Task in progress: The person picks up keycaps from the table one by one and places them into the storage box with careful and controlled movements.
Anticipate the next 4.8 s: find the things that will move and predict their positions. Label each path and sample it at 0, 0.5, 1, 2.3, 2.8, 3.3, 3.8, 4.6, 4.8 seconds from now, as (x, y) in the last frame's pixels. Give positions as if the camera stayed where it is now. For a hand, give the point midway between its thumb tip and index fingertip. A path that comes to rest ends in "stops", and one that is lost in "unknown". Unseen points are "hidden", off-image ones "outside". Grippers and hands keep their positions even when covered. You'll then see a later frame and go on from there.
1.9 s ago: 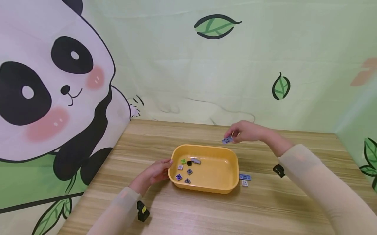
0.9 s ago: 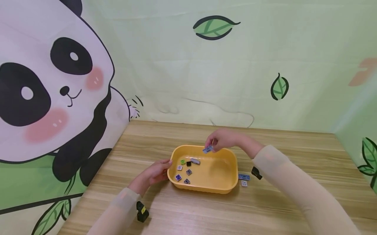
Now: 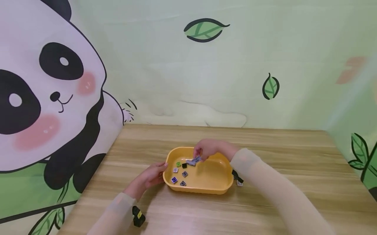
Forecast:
long gray-blue keycap: (196, 159) (197, 164) (197, 168) (195, 169) (193, 170) stops
right hand: (196, 157) (198, 160) (198, 164) (196, 164) stops

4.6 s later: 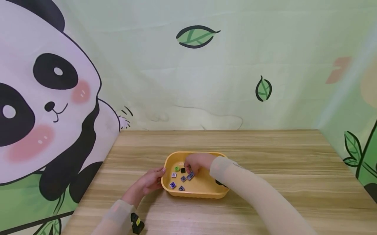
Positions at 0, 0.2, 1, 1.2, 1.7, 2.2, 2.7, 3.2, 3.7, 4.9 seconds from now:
right hand: (192, 169) (192, 169) (196, 142) (208, 139) (225, 147) (233, 168) (235, 174) (234, 175) stops

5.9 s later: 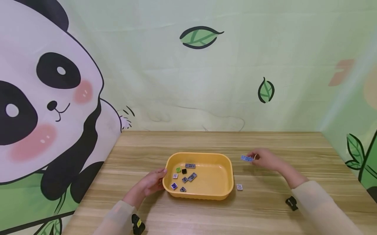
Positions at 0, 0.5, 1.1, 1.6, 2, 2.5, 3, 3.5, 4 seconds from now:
long blue keycap: (247, 159) (248, 148) (237, 143) (224, 144) (216, 146) (204, 153) (197, 161) (192, 168) (191, 178)
right hand: (242, 157) (242, 146) (232, 142) (221, 142) (214, 144) (203, 151) (197, 156) (193, 163) (190, 172)

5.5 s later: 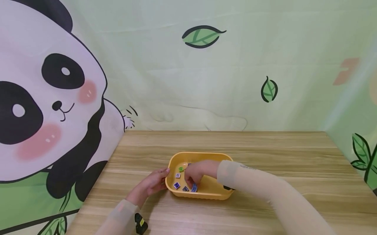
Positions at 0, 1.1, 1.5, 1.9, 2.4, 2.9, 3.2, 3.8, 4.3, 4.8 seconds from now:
right hand: (193, 181) (192, 172) (193, 157) (201, 144) (217, 147) (231, 156) (235, 166) (235, 180) (234, 183) (234, 183)

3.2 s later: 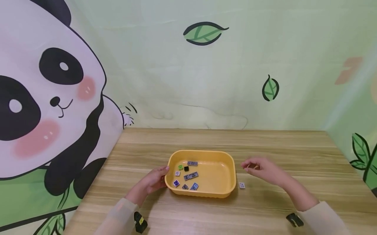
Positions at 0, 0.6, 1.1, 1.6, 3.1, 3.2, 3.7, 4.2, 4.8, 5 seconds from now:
small white square keycap: (242, 185) (242, 185) (242, 186) (242, 186) (247, 156) (245, 154) (233, 147) (219, 145) (207, 150) (205, 152)
right hand: (235, 165) (235, 178) (234, 182) (234, 182) (238, 154) (237, 152) (226, 146) (213, 144) (204, 149) (202, 151)

